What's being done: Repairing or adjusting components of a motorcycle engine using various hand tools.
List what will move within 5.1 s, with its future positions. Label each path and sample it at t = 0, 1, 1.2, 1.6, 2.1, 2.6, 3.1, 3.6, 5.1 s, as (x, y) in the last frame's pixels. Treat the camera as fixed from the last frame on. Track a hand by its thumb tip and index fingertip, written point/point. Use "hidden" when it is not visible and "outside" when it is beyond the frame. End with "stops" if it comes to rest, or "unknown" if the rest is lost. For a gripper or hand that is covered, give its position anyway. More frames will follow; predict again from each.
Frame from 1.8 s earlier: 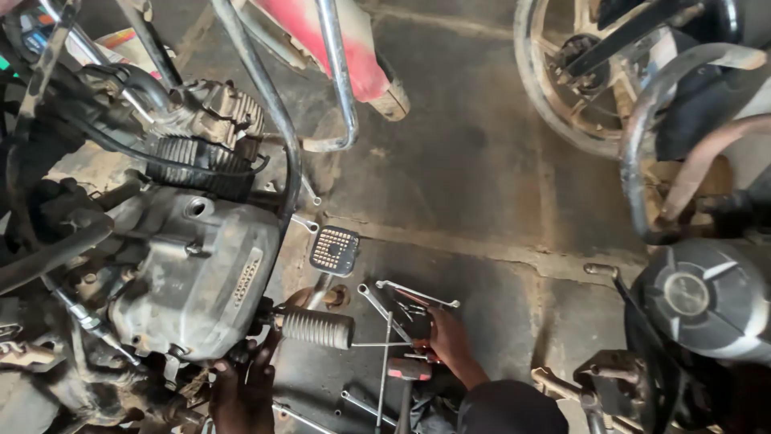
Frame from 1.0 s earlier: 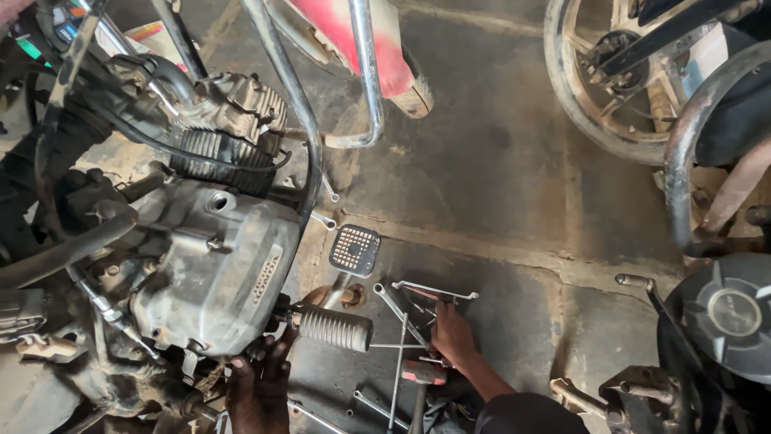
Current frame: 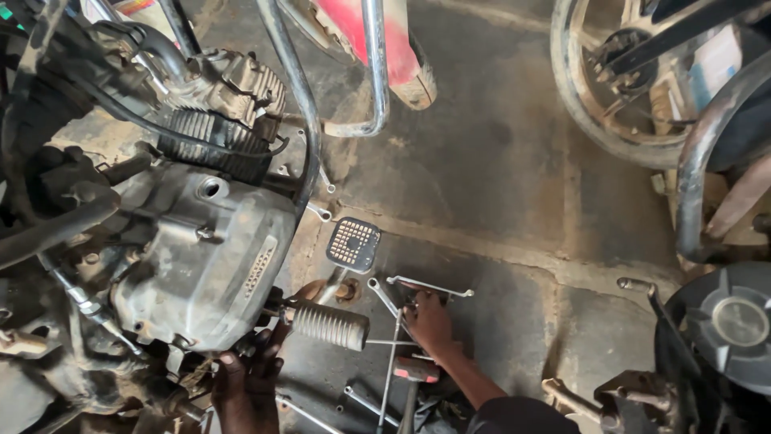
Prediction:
handful of small metal bolts: (411, 306) (410, 315) hidden hidden hidden (421, 312) (454, 278) outside outside
left hand: (224, 356)/(249, 334) (220, 360)/(250, 333) (219, 360)/(248, 333) (216, 359)/(253, 336) (215, 360)/(246, 329) (215, 360)/(247, 342) (197, 380)/(238, 349) outside outside/(222, 422)
right hand: (407, 309)/(418, 299) (409, 329)/(413, 308) (415, 329)/(413, 305) (416, 328)/(419, 308) (418, 324)/(423, 312) (423, 319)/(429, 312) (455, 283)/(455, 279) outside outside

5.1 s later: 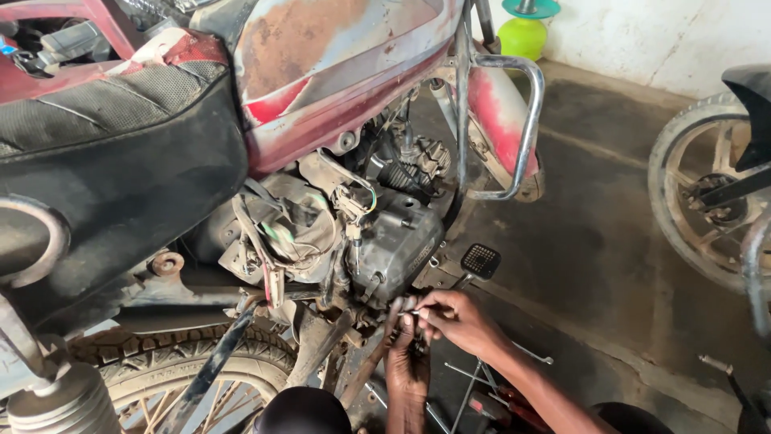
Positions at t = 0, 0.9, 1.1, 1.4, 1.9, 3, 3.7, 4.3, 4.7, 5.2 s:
small steel bolt: (412, 312) (424, 307) (422, 306) (425, 306) (398, 274) (373, 247) (369, 256) (365, 254) hidden hidden
left hand: (408, 320)/(398, 298) (412, 316)/(413, 312) (408, 313)/(411, 307) (417, 314)/(417, 308) (403, 318)/(404, 320) (397, 326)/(401, 325) (400, 330)/(403, 330) stops
right hand: (423, 315)/(420, 316) (431, 305)/(431, 298) (429, 301)/(434, 301) (431, 303)/(434, 301) (408, 279)/(403, 269) (376, 254)/(370, 246) (380, 260)/(373, 255) (369, 260)/(365, 252) (368, 261)/(360, 244) (363, 263)/(364, 248)

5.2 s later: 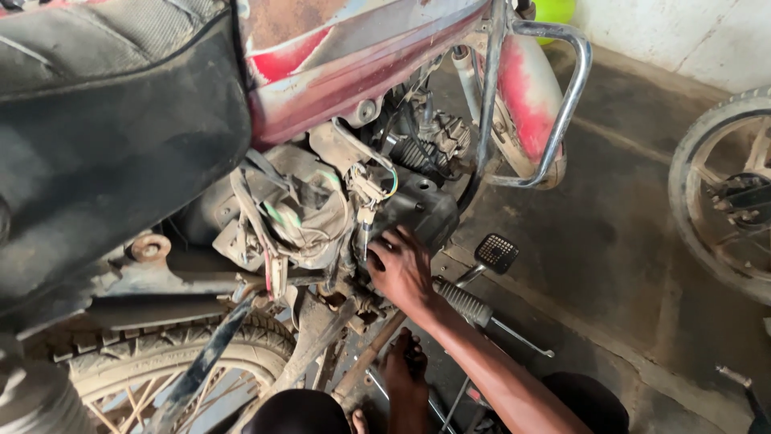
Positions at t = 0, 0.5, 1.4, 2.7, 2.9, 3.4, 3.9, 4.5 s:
small steel bolt: hidden hidden hidden (425, 309) (414, 317) (401, 304) (403, 271) (388, 247)
left hand: (402, 333)/(406, 335) (395, 332)/(404, 334) (370, 325)/(415, 296) (382, 326)/(394, 308) (403, 321)/(408, 319) (384, 323)/(392, 319) (386, 326)/(391, 325) (386, 330)/(392, 327)
right hand: (371, 260)/(373, 243) (374, 265)/(378, 247) (435, 342)/(440, 332) (436, 318)/(445, 311) (427, 335)/(421, 315) (402, 311)/(397, 298) (409, 282)/(404, 272) (392, 254)/(389, 247)

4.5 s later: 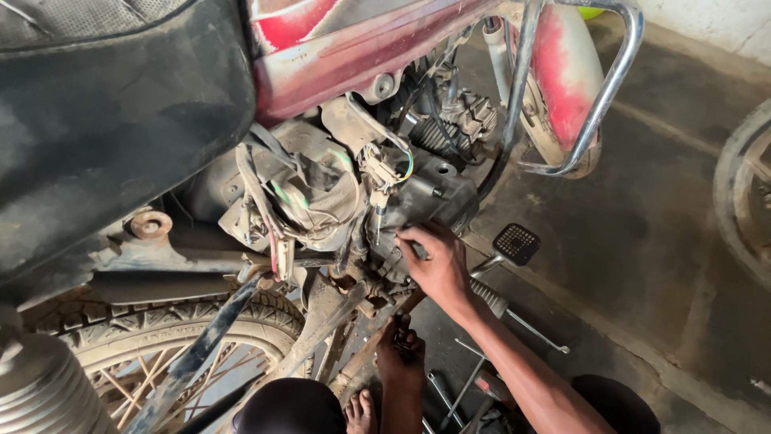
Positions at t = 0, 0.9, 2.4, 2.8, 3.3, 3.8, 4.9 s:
handful of small metal bolts: (406, 344) (412, 344) (409, 340) (409, 340) (401, 332) (410, 328) (387, 334)
small steel bolt: (396, 236) (383, 242) (376, 230) (377, 230) (371, 232) stops
left hand: (390, 319)/(397, 317) (397, 322)/(404, 320) (395, 320)/(402, 317) (395, 320)/(402, 317) (384, 310)/(397, 297) (389, 308)/(404, 281) (373, 303)/(381, 301)
right hand: (401, 244)/(398, 236) (389, 261)/(378, 247) (382, 243)/(380, 236) (385, 244)/(380, 229) (397, 253)/(392, 235) (422, 338)/(409, 311) (383, 288)/(378, 281)

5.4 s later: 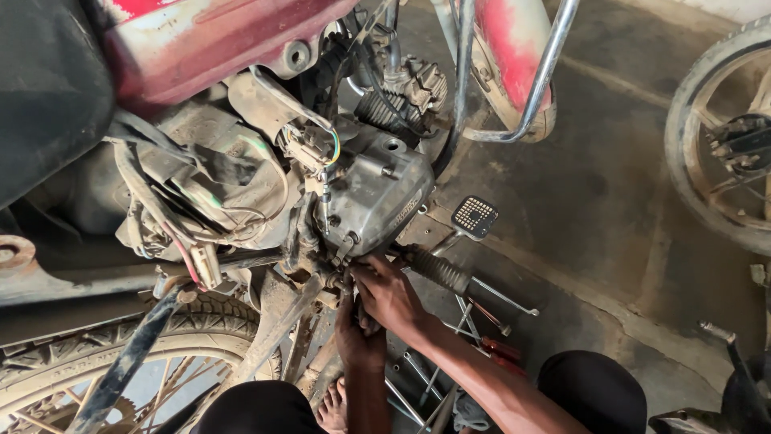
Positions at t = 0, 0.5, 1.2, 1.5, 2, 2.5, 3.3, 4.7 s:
handful of small metal bolts: (366, 323) (365, 323) (362, 322) (363, 321) hidden hidden (370, 323) (363, 303)
small steel bolt: hidden hidden hidden hidden hidden hidden (371, 311) (378, 269)
left hand: (346, 297)/(356, 288) (345, 295)/(353, 274) (341, 299)/(350, 276) (341, 294)/(349, 275) (338, 289)/(348, 292) (340, 290)/(348, 297) (350, 314)/(357, 300) (346, 280)/(349, 262)
right hand: (360, 280)/(348, 273) (369, 282)/(356, 266) (372, 277)/(357, 260) (367, 279)/(353, 261) (365, 296)/(344, 268) (358, 292)/(342, 272) (382, 318)/(364, 299) (388, 273)/(390, 264)

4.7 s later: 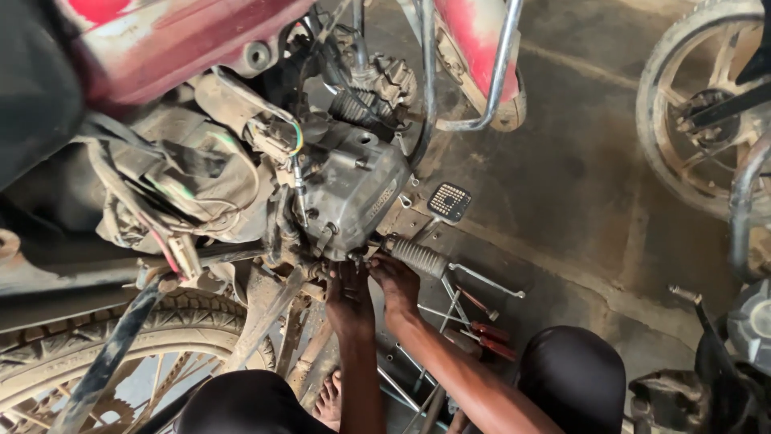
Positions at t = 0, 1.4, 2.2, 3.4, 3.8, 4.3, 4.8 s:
right hand: (375, 265)/(376, 256) (364, 262)/(362, 254) (365, 263)/(362, 257) (366, 267)/(359, 256) stops

